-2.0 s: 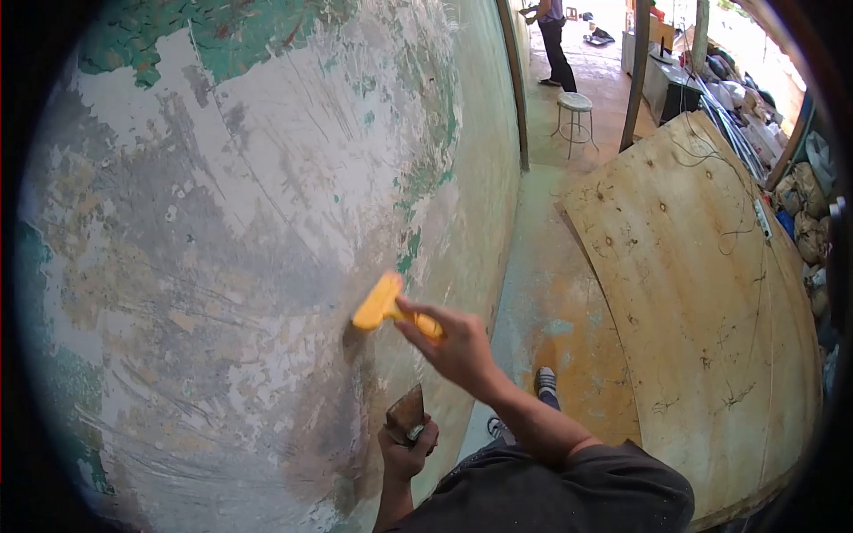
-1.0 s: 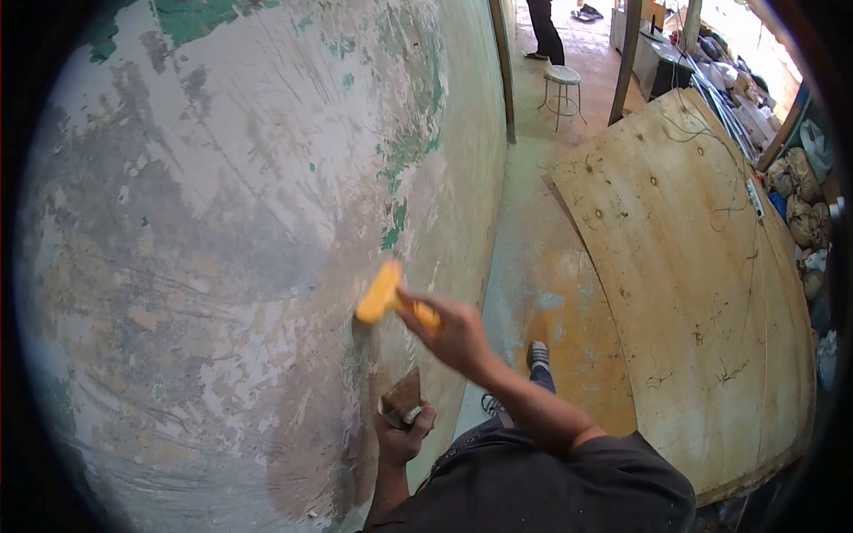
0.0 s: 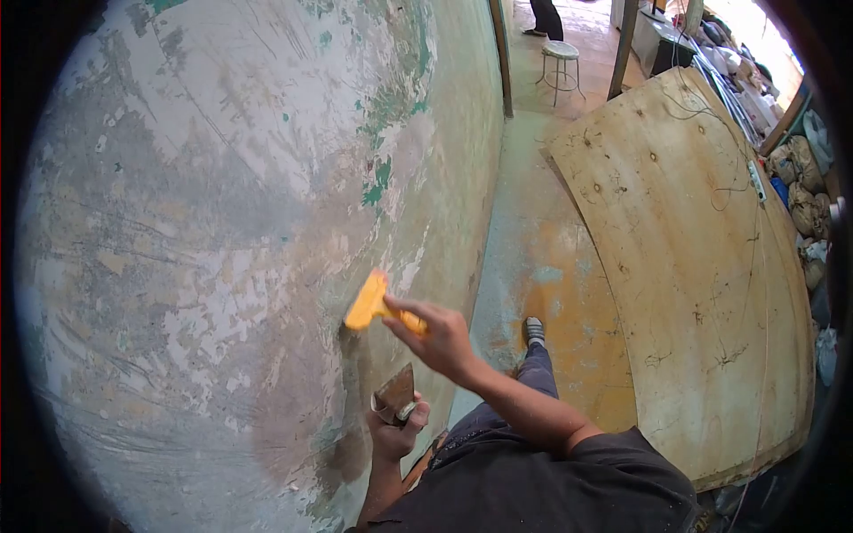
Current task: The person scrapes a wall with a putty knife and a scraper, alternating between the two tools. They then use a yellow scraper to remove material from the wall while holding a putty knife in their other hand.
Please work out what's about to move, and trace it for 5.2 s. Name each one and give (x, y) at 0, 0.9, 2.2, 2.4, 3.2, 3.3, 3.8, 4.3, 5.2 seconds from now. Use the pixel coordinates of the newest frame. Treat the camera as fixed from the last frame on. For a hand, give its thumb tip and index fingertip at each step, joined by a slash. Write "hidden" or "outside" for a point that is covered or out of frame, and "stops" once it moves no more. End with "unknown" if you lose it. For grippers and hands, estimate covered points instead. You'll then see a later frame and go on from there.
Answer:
yellow plastic scraper: (378, 306) (386, 309) (426, 271) (414, 318) (416, 321) (432, 271) (424, 313) (413, 338) (451, 278)
rusty putty knife with dark handle: (396, 397) (384, 416) (390, 374) (401, 380) (403, 385) (399, 385) (407, 375) (409, 402) (401, 394)
left hand: (420, 404)/(409, 397) (417, 415)/(401, 408) (421, 379)/(409, 374) (428, 381)/(415, 376) (431, 386)/(419, 383) (431, 384)/(419, 381) (437, 378)/(424, 374) (436, 398)/(422, 397) (428, 395)/(417, 395)
right hand: (391, 330)/(392, 307) (395, 324)/(398, 300) (430, 282)/(434, 276) (422, 317)/(425, 305) (425, 318)/(429, 307) (431, 291)/(435, 281) (429, 326)/(431, 315) (421, 347)/(424, 333) (454, 290)/(462, 275)

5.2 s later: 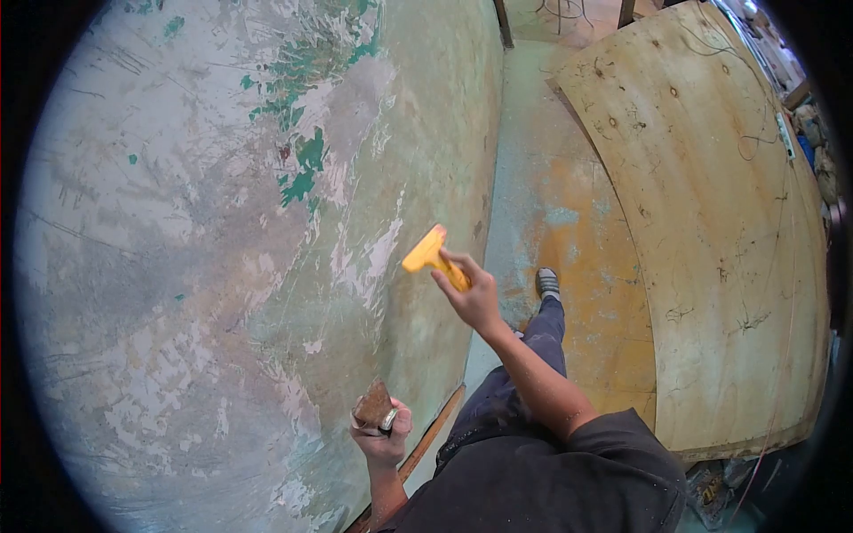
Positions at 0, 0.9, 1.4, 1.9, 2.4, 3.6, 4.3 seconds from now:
yellow plastic scraper: (433, 256) (417, 274) (409, 236) (409, 235) (348, 207) (308, 248) (344, 251)
rusty putty knife with dark handle: (375, 409) (378, 387) (373, 377) (388, 369) (373, 390) (342, 403) (343, 420)
left hand: (404, 409)/(393, 408) (402, 389)/(389, 385) (398, 382)/(388, 378) (414, 375)/(402, 371) (398, 395)/(387, 389) (370, 411)/(358, 403) (368, 421)/(353, 414)
right hand: (437, 271)/(446, 251) (423, 287)/(428, 270) (415, 241)/(419, 229) (417, 250)/(421, 240) (354, 212)/(360, 188) (319, 264)/(332, 235) (335, 262)/(348, 234)

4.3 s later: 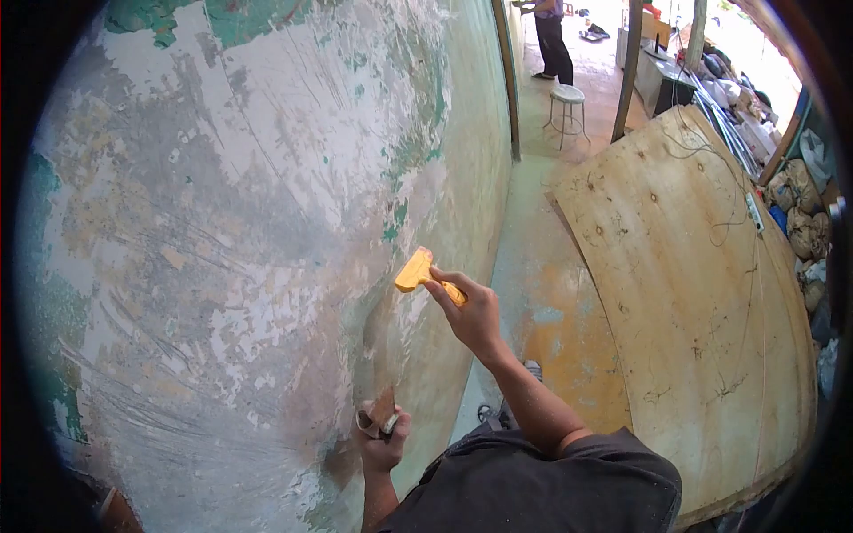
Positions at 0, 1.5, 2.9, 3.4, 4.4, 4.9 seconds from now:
yellow plastic scraper: (424, 274) (415, 270) (386, 210) (409, 285) (406, 278) (398, 258)
rusty putty knife with dark handle: (381, 413) (395, 388) (377, 399) (390, 396) (378, 409) (383, 416)
left hand: (404, 415)/(391, 409) (419, 396)/(405, 391) (400, 407)/(387, 402) (413, 403)/(400, 396) (401, 416)/(391, 411) (404, 420)/(392, 416)
right hand: (421, 278)/(426, 267) (418, 276)/(425, 262) (395, 236)/(408, 222) (414, 297)/(423, 284) (416, 289)/(422, 280) (412, 262)/(420, 251)

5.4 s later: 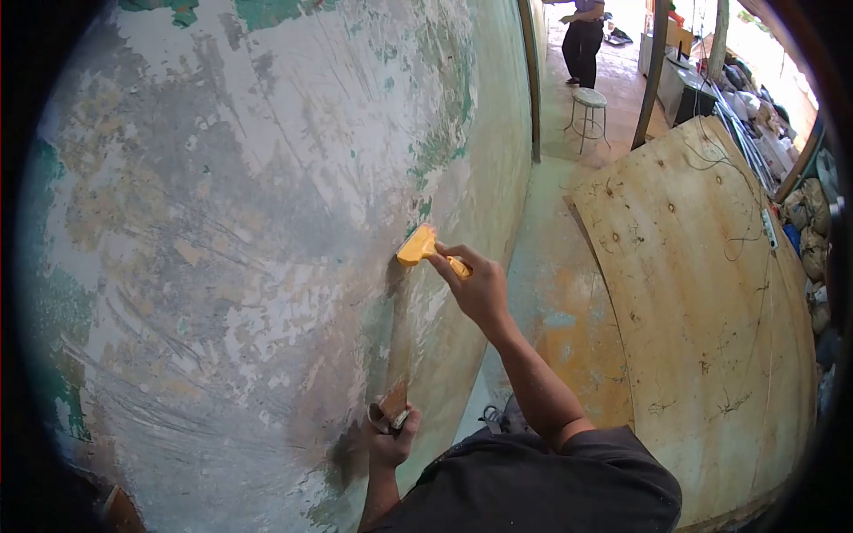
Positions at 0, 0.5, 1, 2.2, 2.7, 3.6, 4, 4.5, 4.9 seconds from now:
yellow plastic scraper: (428, 249) (430, 249) (436, 251) (438, 252) (439, 221) (440, 251) (438, 221) (430, 222) (443, 234)
rusty putty knife with dark handle: (393, 408) (397, 405) (385, 381) (379, 372) (385, 376) (386, 376) (388, 372) (388, 373) (366, 377)
left hand: (415, 414)/(404, 408) (422, 414)/(409, 408) (413, 391)/(399, 385) (403, 380)/(386, 373) (408, 379)/(392, 371) (407, 384)/(391, 374) (410, 381)/(394, 372) (410, 380)/(394, 371) (396, 387)/(380, 380)
right hand: (437, 264)/(445, 256) (441, 257)/(448, 250) (441, 250)/(449, 242) (440, 255)/(449, 246) (442, 233)/(452, 227) (439, 250)/(449, 243) (441, 240)/(451, 235) (436, 232)/(446, 224) (448, 246)/(457, 241)

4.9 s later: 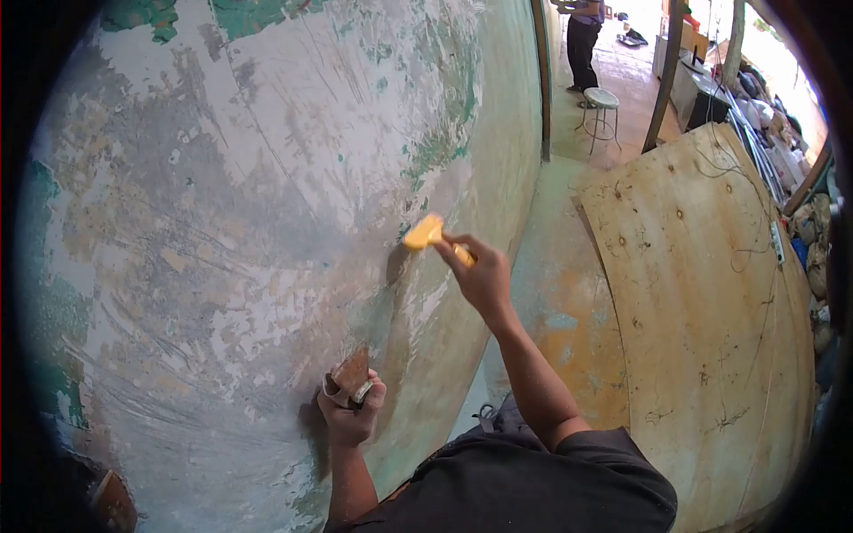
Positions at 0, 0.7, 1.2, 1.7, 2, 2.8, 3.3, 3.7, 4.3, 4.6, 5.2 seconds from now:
yellow plastic scraper: (436, 237) (444, 250) (435, 216) (426, 225) (422, 260) (410, 287) (416, 280) (408, 285) (427, 211) (448, 310) (444, 202)
rusty putty knife with dark handle: (352, 377) (334, 393) (337, 398) (352, 396) (353, 398) (355, 400) (345, 420) (335, 426) (341, 429) (340, 422) (346, 416)
left hand: (380, 389)/(366, 380) (369, 392)/(355, 385) (369, 395)/(358, 394) (377, 387)/(363, 383) (378, 395)/(363, 388) (382, 400)/(364, 392) (365, 419)/(350, 412) (364, 427)/(344, 417) (367, 431)/(349, 418) (368, 427)/(349, 415) (369, 420)/(351, 412)
right hand: (440, 250)/(450, 245) (440, 248)/(450, 242) (441, 230)/(450, 225) (434, 233)/(445, 226) (427, 270)/(438, 264) (415, 300)/(427, 285) (419, 292)/(430, 277) (420, 283)/(428, 268) (430, 230)/(442, 222) (454, 326)/(457, 306) (449, 224)/(452, 221)

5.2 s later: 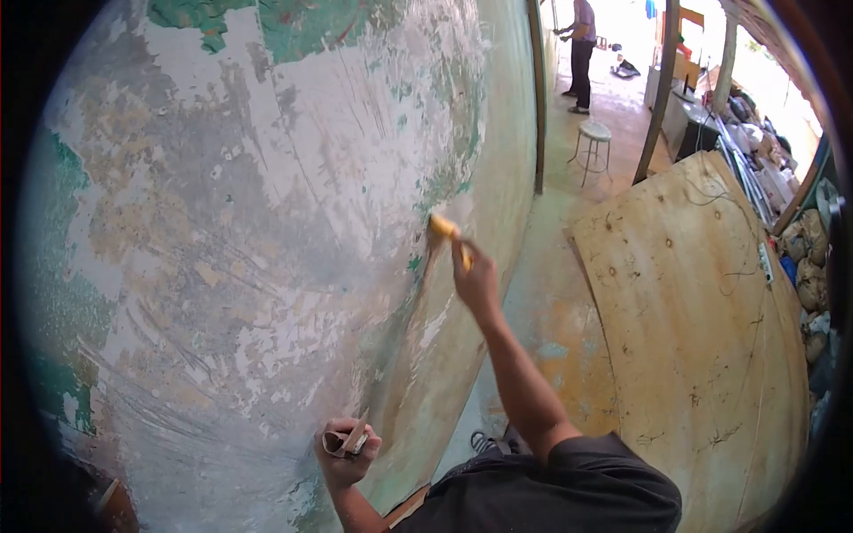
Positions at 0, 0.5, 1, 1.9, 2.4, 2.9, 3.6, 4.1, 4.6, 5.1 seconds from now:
yellow plastic scraper: (450, 235) (446, 263) (443, 281) (447, 263) (450, 257) (461, 236) (526, 321) (557, 252) (580, 195) (579, 215)
rusty putty knife with dark handle: (355, 434) (353, 436) (359, 432) (365, 433) (364, 419) (414, 392) (500, 341) (551, 276) (591, 255) (596, 237)
left hand: (378, 439)/(359, 432) (380, 437)/(359, 428) (381, 437)/(364, 428) (388, 437)/(372, 426) (388, 427)/(371, 419) (441, 398)/(428, 393) (518, 343)/(513, 352) (550, 276)/(554, 279) (579, 250)/(585, 251) (596, 228)/(595, 232)
right hand: (455, 255)/(457, 253) (453, 268)/(455, 263) (448, 285)/(450, 280) (455, 259)/(458, 256) (458, 250)/(459, 247) (472, 243)/(470, 241) (536, 331)/(532, 326) (571, 266)/(561, 264) (594, 196)/(590, 203) (590, 215)/(584, 222)

